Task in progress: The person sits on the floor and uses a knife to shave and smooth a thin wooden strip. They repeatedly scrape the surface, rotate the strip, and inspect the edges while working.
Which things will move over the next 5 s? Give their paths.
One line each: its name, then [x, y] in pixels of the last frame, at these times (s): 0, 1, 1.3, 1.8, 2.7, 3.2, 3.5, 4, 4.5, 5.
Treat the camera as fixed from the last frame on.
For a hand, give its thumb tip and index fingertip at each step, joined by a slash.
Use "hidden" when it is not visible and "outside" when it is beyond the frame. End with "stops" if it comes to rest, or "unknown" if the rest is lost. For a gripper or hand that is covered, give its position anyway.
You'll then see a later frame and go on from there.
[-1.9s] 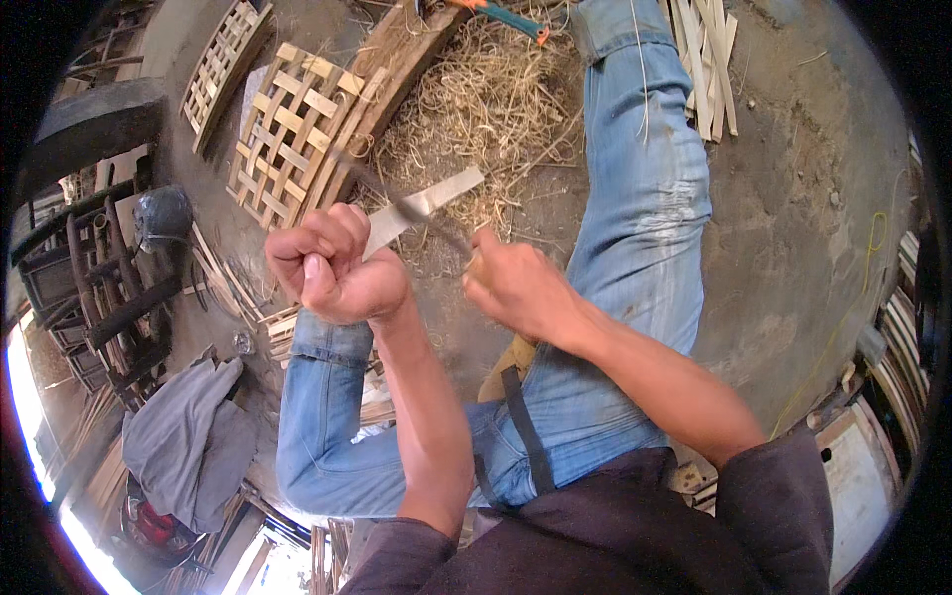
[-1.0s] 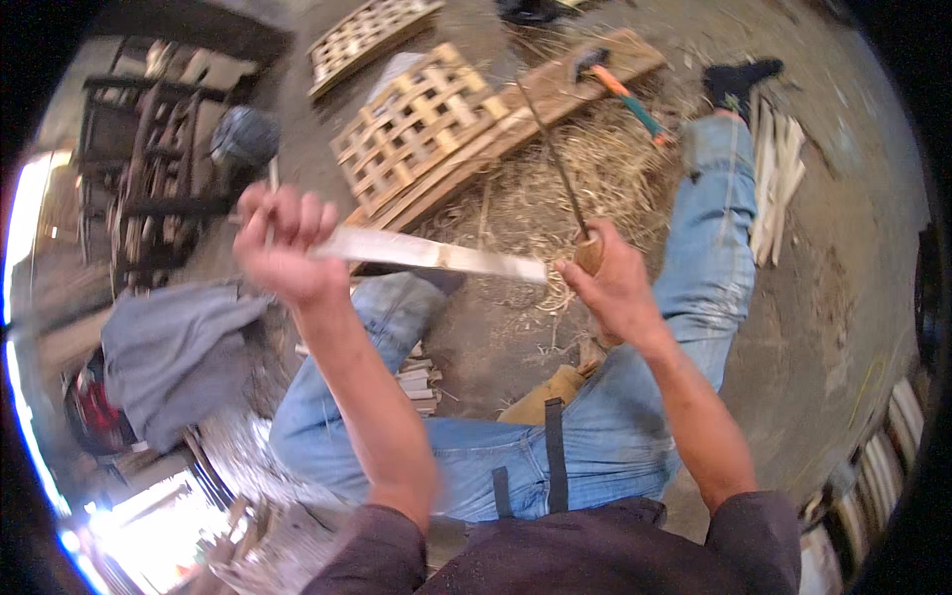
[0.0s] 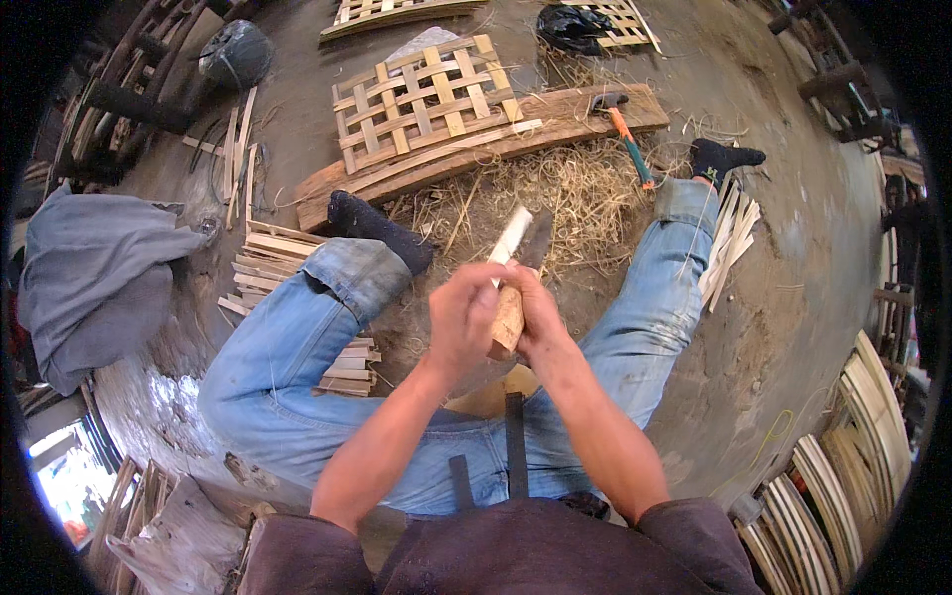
thin pale wooden strip: [503, 253] [583, 217] [593, 215] [613, 211] [609, 215] [590, 213] [590, 208] [586, 208] [581, 207] [557, 205]
knife with wooden handle: [524, 275] [534, 268] [535, 243] [547, 239] [553, 247] [534, 244] [543, 244] [538, 244] [534, 256] [512, 246]
left hand: [495, 290]/[500, 269] [547, 159]/[549, 169] [535, 174]/[540, 177] [584, 140]/[576, 154] [573, 145]/[565, 159] [536, 127]/[542, 143] [528, 114]/[541, 133] [520, 118]/[537, 137] [518, 111]/[532, 131] [476, 108]/[500, 128]
right hand: [508, 268]/[500, 277] [529, 311]/[542, 295] [534, 289]/[544, 273] [546, 291]/[557, 280] [545, 293]/[554, 288] [532, 296]/[543, 289] [540, 280]/[549, 271] [542, 289]/[551, 278] [531, 288]/[542, 278] [520, 302]/[529, 288]

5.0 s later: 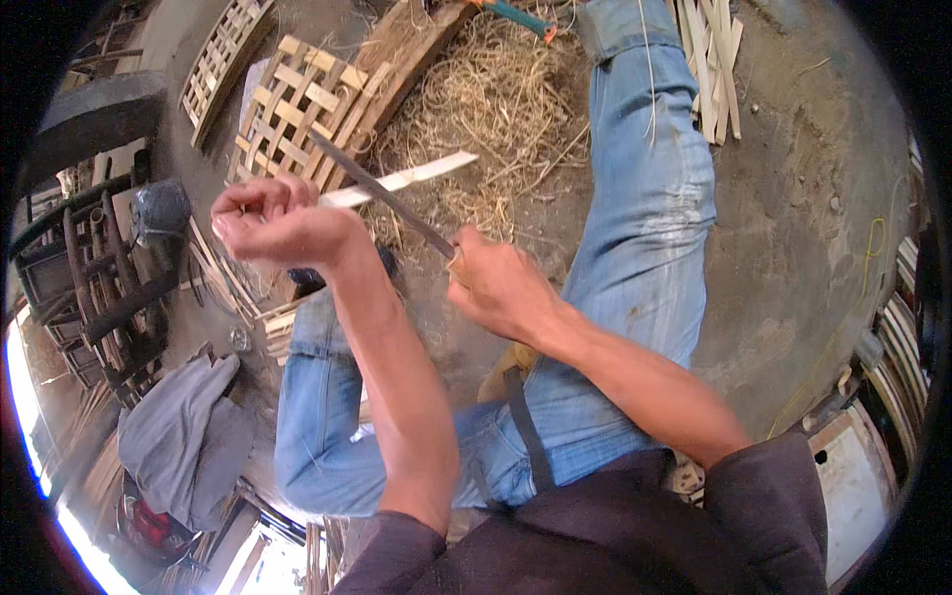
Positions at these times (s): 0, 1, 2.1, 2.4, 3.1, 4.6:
thin pale wooden strip: [390, 183] [402, 192] [398, 187] [394, 200] [395, 207] [388, 201]
knife with wooden handle: [419, 226] [430, 217] [417, 224] [412, 240] [441, 232] [406, 242]
left hand: [212, 219]/[256, 191] [246, 233]/[285, 211] [243, 263]/[284, 228] [246, 267]/[287, 234] [250, 293]/[292, 254] [239, 279]/[275, 253]

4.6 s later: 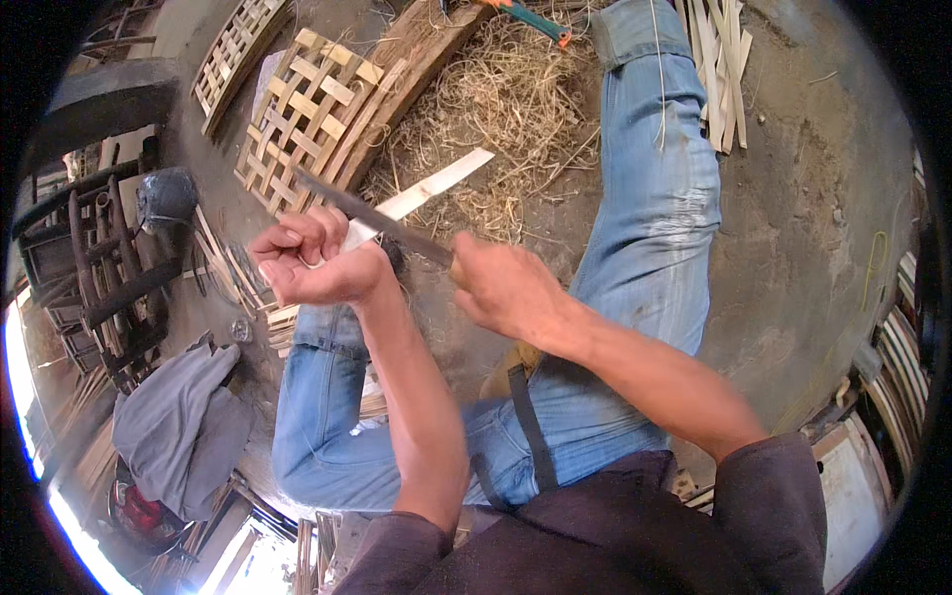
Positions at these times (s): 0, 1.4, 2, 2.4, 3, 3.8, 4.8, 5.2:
thin pale wooden strip: [408, 201] [417, 194] [409, 204] [408, 203] [410, 203] [417, 196] [425, 298] [429, 294]
knife with wooden handle: [419, 244] [437, 233] [462, 226] [435, 238] [434, 234] [453, 235] [476, 307] [487, 356]
left hand: [257, 266]/[293, 244] [262, 244]/[295, 226] [250, 248]/[278, 236] [257, 243]/[284, 238] [257, 244]/[283, 237] [254, 229]/[296, 212] [456, 387]/[479, 391] [464, 382]/[482, 391]
right hand: [468, 285]/[480, 261] [481, 286]/[492, 265] [487, 279]/[495, 256] [475, 282]/[485, 260] [468, 280]/[477, 250] [488, 284]/[498, 258] [497, 339]/[501, 306] [547, 351]/[525, 333]

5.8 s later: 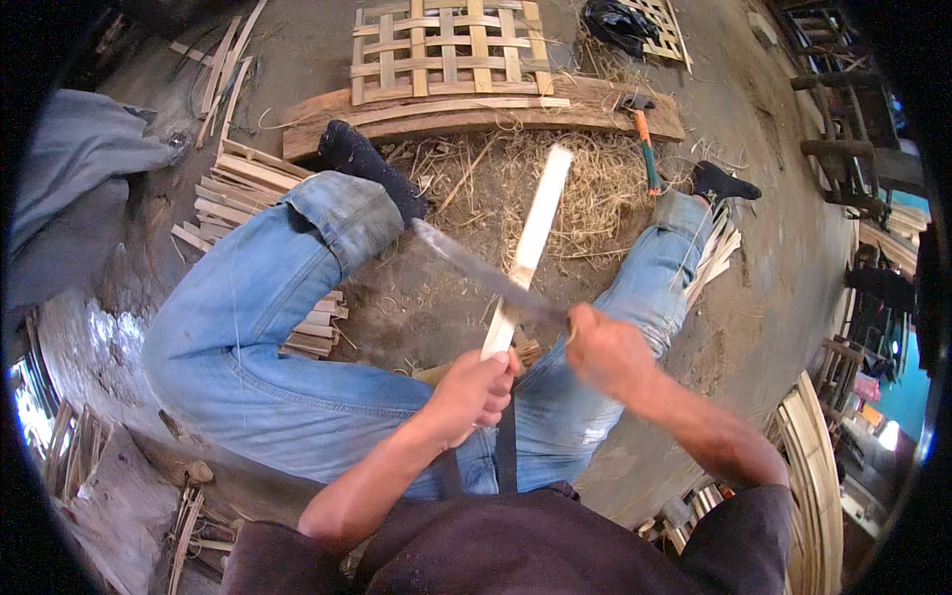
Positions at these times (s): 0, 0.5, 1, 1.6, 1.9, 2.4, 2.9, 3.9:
thin pale wooden strip: [521, 274] [539, 280] [541, 282] [539, 306] [526, 305] [521, 288] [526, 296] [525, 314]
knife with wooden handle: [528, 302] [517, 343] [526, 345] [599, 229] [561, 285] [522, 357] [535, 319] [554, 297]
left hand: [505, 357]/[511, 371] [526, 362]/[531, 374] [533, 363]/[533, 375] [520, 389]/[518, 406] [503, 390]/[508, 407] [494, 367]/[501, 392] [507, 373]/[511, 397] [512, 390]/[513, 417]
right hand: [575, 337]/[579, 328] [575, 347]/[575, 343] [596, 322]/[597, 321] [640, 269]/[642, 266] [613, 298]/[612, 282] [577, 368]/[575, 355] [586, 341]/[590, 330] [594, 331]/[598, 322]

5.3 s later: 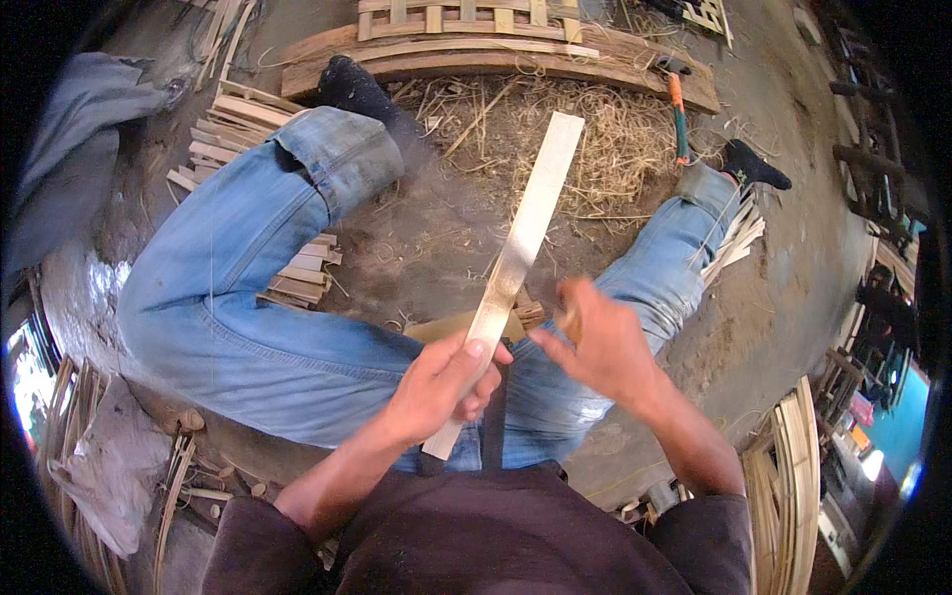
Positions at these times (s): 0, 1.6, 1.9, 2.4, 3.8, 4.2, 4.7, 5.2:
thin pale wooden strip: [506, 283] [535, 232] [519, 258] [515, 276] [585, 133] [603, 143] [614, 144] [621, 156]
knife with wooden handle: [533, 286] [611, 200] [513, 299] [632, 198] [581, 241] [589, 242] [529, 188] [527, 175]
left hand: [482, 345]/[500, 362] [481, 327]/[495, 332] [468, 343]/[479, 354] [451, 371]/[459, 384] [586, 72]/[587, 50] [566, 59]/[584, 55] [585, 85]/[599, 67] [579, 98]/[589, 96]
right hand: [547, 330]/[564, 299] [567, 227]/[585, 220] [573, 307]/[584, 293] [646, 244]/[658, 230] [555, 257]/[568, 243] [554, 263]/[568, 250] [512, 247]/[533, 222] [525, 225]/[533, 216]

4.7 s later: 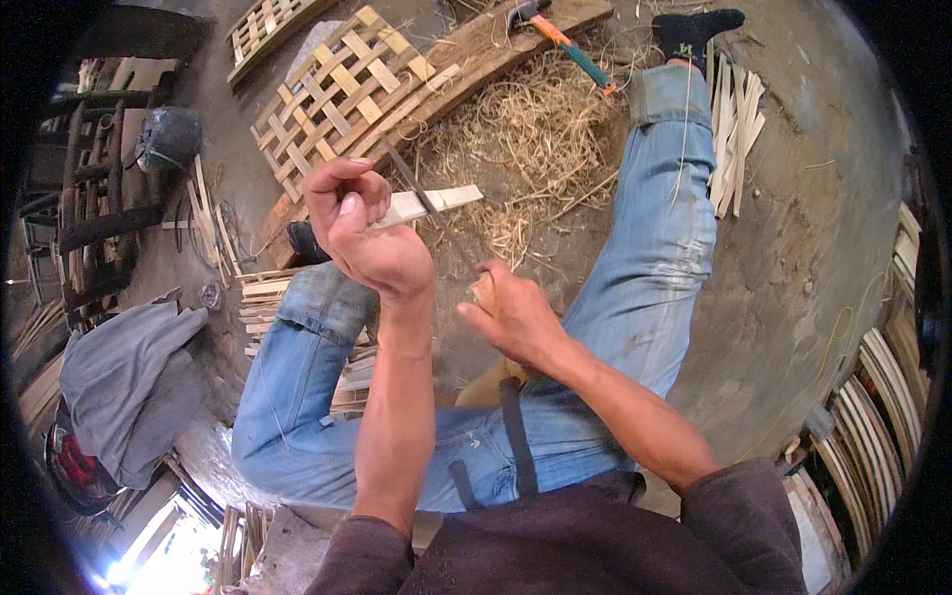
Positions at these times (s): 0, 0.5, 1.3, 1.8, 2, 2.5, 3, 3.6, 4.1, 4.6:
thin pale wooden strip: [421, 204] [442, 202] [449, 194] [438, 199] [432, 199] [430, 195] [422, 199] [417, 203] [416, 204] [422, 210]
knife with wooden handle: [457, 245] [445, 239] [443, 241] [438, 246] [476, 237] [476, 243] [470, 246] [419, 255] [428, 262] [436, 255]
left hand: [346, 199]/[351, 168] [352, 211]/[355, 204] [352, 205]/[353, 199] [335, 209]/[329, 202] [330, 210]/[326, 205] [313, 213]/[315, 210] [289, 214]/[296, 209] [284, 216]/[287, 208] [285, 221]/[287, 214] [297, 227]/[300, 221]
right hand: [468, 306]/[484, 268] [464, 283]/[477, 265] [480, 292]/[485, 262] [474, 292]/[483, 263] [468, 289]/[487, 258] [483, 300]/[487, 275] [476, 302]/[478, 271] [464, 303]/[466, 271] stops

